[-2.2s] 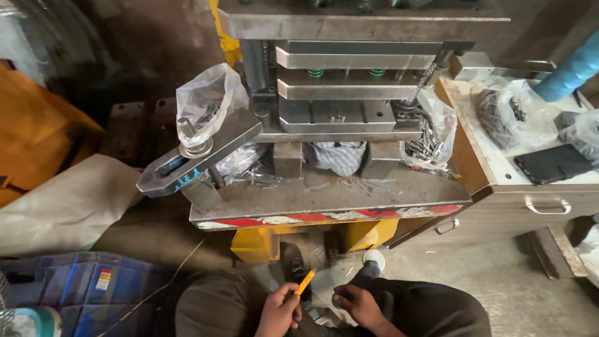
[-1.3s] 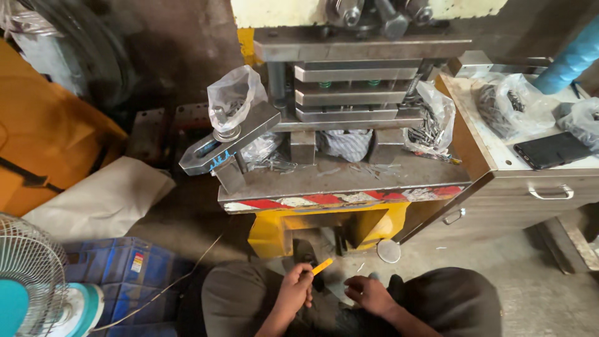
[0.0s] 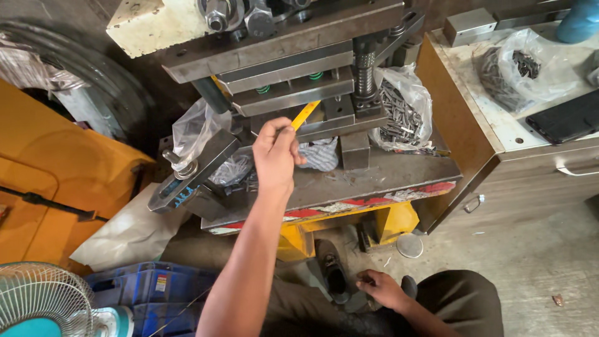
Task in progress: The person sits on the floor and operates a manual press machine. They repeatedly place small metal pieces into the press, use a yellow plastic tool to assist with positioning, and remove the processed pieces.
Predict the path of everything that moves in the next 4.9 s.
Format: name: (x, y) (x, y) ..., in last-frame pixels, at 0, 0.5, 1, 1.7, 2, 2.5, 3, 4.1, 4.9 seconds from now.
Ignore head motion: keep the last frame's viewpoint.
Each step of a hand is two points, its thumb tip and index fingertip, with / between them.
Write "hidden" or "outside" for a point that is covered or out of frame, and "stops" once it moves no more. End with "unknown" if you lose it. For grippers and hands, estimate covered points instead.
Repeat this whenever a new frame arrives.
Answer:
yellow utility knife: (304, 114) (320, 267) (315, 268) (316, 269) (317, 270) (275, 129) (285, 115) (313, 263) (319, 266)
small thin metal strip: hidden hidden hidden (440, 99) (438, 120) hidden hidden hidden (305, 105)
left hand: (291, 127)/(292, 121) (303, 279)/(306, 274) (302, 279)/(306, 274) (302, 284)/(307, 280) (302, 286)/(306, 280) (260, 148)/(264, 142) (272, 120)/(273, 118) (300, 272)/(304, 266) (306, 278)/(310, 274)
right hand: (354, 282)/(355, 274) (348, 185)/(352, 157) (302, 142)/(309, 97) (430, 97)/(435, 95) (427, 121)/(432, 113) (387, 159)/(394, 151) (383, 163)/(394, 154) (287, 129)/(299, 88) (308, 138)/(312, 113)

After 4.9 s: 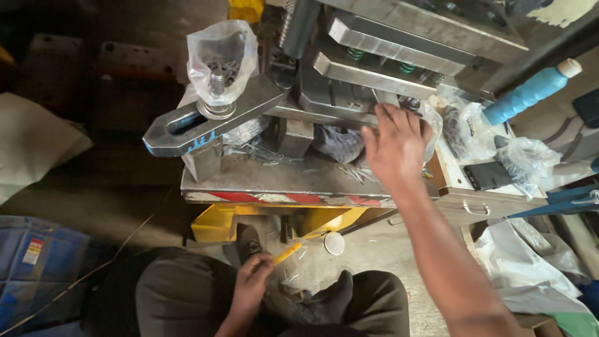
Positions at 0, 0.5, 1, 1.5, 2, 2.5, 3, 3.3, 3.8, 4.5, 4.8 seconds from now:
small thin metal strip: (376, 96) (389, 99) hidden hidden hidden hidden hidden hidden hidden hidden hidden
right hand: (364, 130)/(378, 108) (384, 121)/(387, 108) (356, 117)/(384, 85) (360, 109)/(378, 84) (355, 87)/(377, 68) (354, 104)/(374, 87) (362, 157)/(372, 142) (353, 186)/(361, 174) (349, 186)/(352, 182) (351, 182)/(353, 175) (349, 183)/(354, 181)

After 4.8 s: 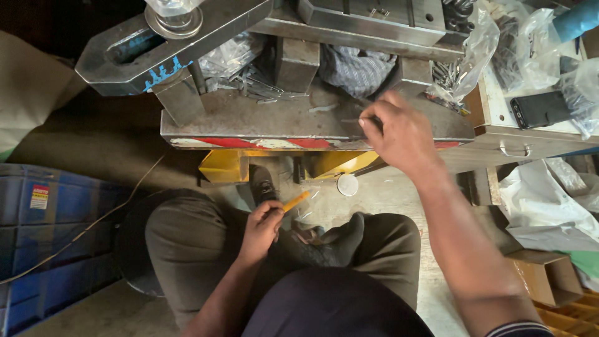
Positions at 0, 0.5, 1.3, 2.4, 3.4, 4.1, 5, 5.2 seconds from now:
yellow utility knife: (295, 201) (297, 200) (299, 198) (299, 198) (299, 200) (295, 202) (291, 199) (279, 190)
small thin metal strip: (350, 121) (391, 78) hidden hidden hidden hidden hidden hidden
left hand: (281, 211)/(284, 209) (281, 210)/(286, 209) (282, 210)/(287, 208) (283, 210)/(288, 207) (281, 213)/(287, 211) (280, 214)/(285, 212) (274, 213)/(278, 211) (264, 209)/(266, 204)
right hand: (362, 122)/(368, 119) (396, 94)/(400, 87) (363, 7)/outside (367, 9)/outside (362, 32)/outside (380, 11)/outside (325, 39)/outside (325, 37)/outside

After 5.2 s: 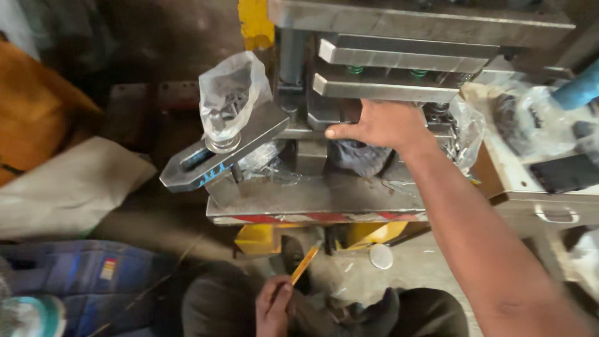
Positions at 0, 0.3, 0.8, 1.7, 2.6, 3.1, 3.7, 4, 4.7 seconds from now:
yellow utility knife: (303, 265) (300, 173) (317, 110) (318, 112) (331, 114) (328, 116) (306, 128) (312, 243) (316, 273)
left hand: (289, 284)/(291, 279) (275, 210)/(280, 205) (301, 115)/(303, 112) (300, 124)/(304, 119) (314, 123)/(317, 118) (309, 125)/(310, 121) (297, 158)/(297, 152) (295, 271)/(298, 268) (304, 277)/(308, 276)
right hand: (329, 137)/(344, 77) (331, 139)/(338, 87) (333, 140)/(346, 87) (330, 139)/(341, 80) (331, 137)/(352, 89) (330, 134)/(353, 82) (332, 137)/(338, 82) (340, 138)/(338, 108) (257, 83)/(238, 65)

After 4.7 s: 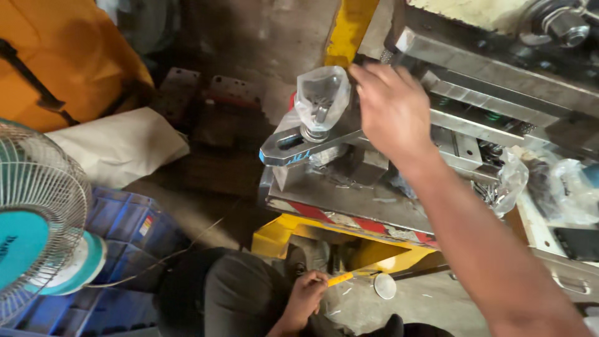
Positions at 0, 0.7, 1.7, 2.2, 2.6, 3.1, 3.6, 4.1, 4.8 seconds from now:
small thin metal strip: hidden hidden hidden hidden hidden hidden hidden (396, 215) (425, 124)
left hand: (327, 280)/(330, 280) (326, 286)/(328, 287) (329, 288)/(331, 289) (326, 289)/(329, 287) (326, 290)/(329, 289) (324, 293)/(327, 293) (328, 295)/(330, 294) stops
right hand: (366, 94)/(359, 77) (383, 148)/(396, 117) (397, 144)/(412, 120) (398, 149)/(421, 104) (398, 157)/(427, 109) (412, 152)/(429, 126) (386, 222)/(404, 199) (403, 218)/(406, 212) (410, 140)/(427, 117)

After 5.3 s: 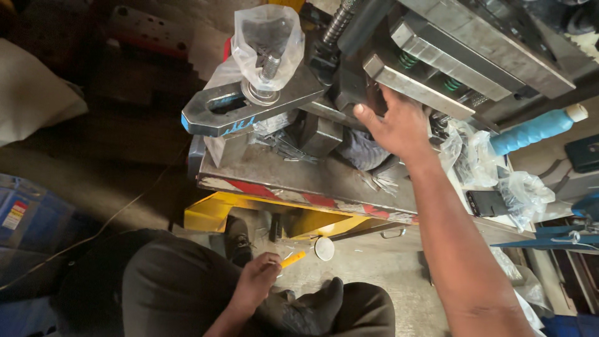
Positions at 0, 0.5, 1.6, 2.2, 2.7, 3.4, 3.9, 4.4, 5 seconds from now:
yellow utility knife: (292, 259) (290, 261) (293, 261) (292, 261) (291, 262) (284, 262) (287, 259) (295, 278) (276, 274)
left hand: (278, 267)/(281, 267) (277, 268)/(281, 266) (279, 267)/(282, 267) (278, 268)/(283, 268) (275, 270)/(279, 271) (270, 268)/(273, 268) (275, 274)/(275, 262) (284, 296)/(287, 281) (263, 291)/(264, 279)
right hand: (356, 111)/(378, 76) (355, 107)/(376, 77) (361, 124)/(393, 76) (356, 121)/(381, 69) (356, 127)/(389, 81) (356, 128)/(387, 85) (305, 309)/(305, 291) (291, 319)/(289, 299) (289, 311)/(290, 293)

